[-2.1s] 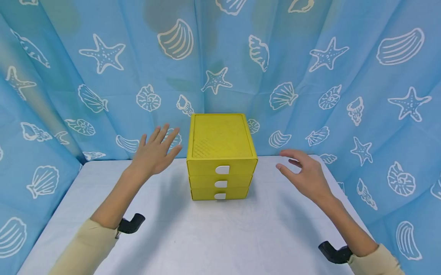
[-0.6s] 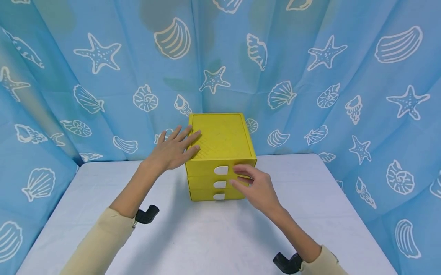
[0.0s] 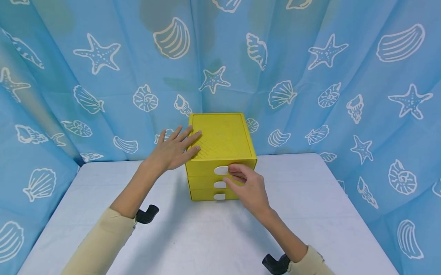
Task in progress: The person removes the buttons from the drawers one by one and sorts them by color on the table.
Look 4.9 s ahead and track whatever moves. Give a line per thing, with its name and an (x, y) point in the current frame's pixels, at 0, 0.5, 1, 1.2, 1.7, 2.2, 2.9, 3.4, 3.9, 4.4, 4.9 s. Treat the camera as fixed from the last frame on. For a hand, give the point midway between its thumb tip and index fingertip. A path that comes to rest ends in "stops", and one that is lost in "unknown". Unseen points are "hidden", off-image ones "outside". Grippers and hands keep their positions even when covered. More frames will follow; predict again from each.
yellow drawer with white handle: (221, 167) (221, 167) (221, 167) (221, 168) (221, 168) (221, 173) (222, 184) (222, 195) (223, 203) (224, 212) (224, 213)
right hand: (229, 173) (226, 171) (226, 170) (226, 170) (225, 171) (226, 176) (228, 189) (228, 199) (230, 208) (231, 216) (232, 218)

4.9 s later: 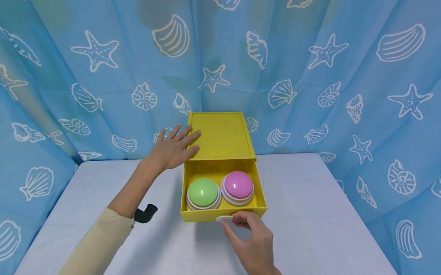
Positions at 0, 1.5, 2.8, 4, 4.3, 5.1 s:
green button with white base: (203, 194) (203, 194) (202, 194) (252, 166) (273, 164) (277, 174)
right hand: (231, 217) (218, 177) (205, 190) (256, 162) (275, 160) (277, 170)

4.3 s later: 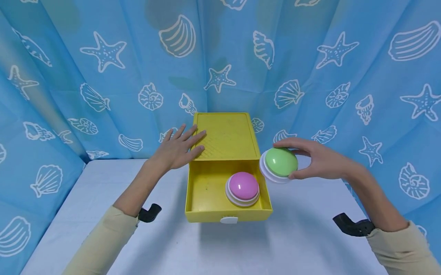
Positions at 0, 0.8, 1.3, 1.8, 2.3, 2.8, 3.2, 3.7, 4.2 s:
green button with white base: (279, 165) (283, 175) (284, 180) stops
right hand: (281, 161) (283, 171) (285, 175) (282, 178) (281, 179) (281, 179) (281, 178) (280, 170) (277, 162)

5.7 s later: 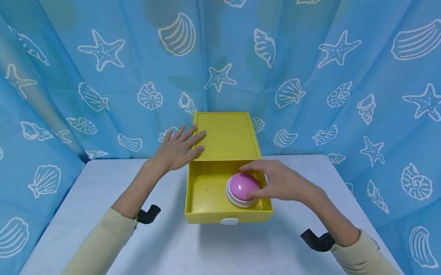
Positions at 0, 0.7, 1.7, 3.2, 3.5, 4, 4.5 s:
pink button with white base: (243, 189) (243, 189) (241, 186) (297, 165) (304, 166) (309, 172) (311, 177)
right hand: (245, 182) (243, 186) (242, 184) (298, 163) (303, 164) (308, 169) (311, 174)

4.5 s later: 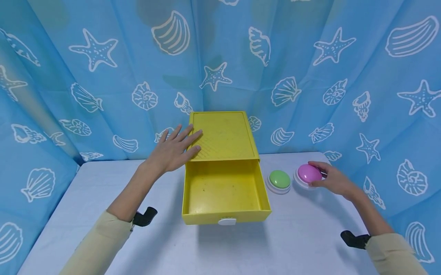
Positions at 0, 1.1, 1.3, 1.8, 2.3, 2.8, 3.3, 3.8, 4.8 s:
right hand: (308, 172) (304, 176) (304, 176) (304, 174) (297, 169) (281, 174) (276, 191) (259, 217) (238, 226)

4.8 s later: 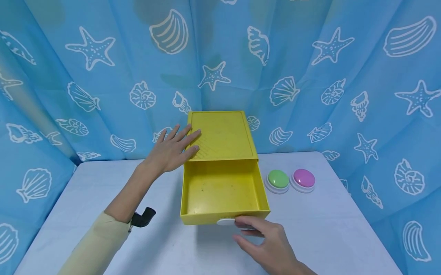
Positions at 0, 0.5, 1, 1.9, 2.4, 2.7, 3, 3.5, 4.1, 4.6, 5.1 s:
yellow drawer with white handle: (225, 216) (223, 212) (225, 206) (222, 189) (222, 180) (222, 174) (222, 170) stops
right hand: (237, 226) (233, 220) (234, 211) (231, 192) (229, 183) (229, 178) (228, 174) (227, 171) (228, 171) (229, 176) (228, 181)

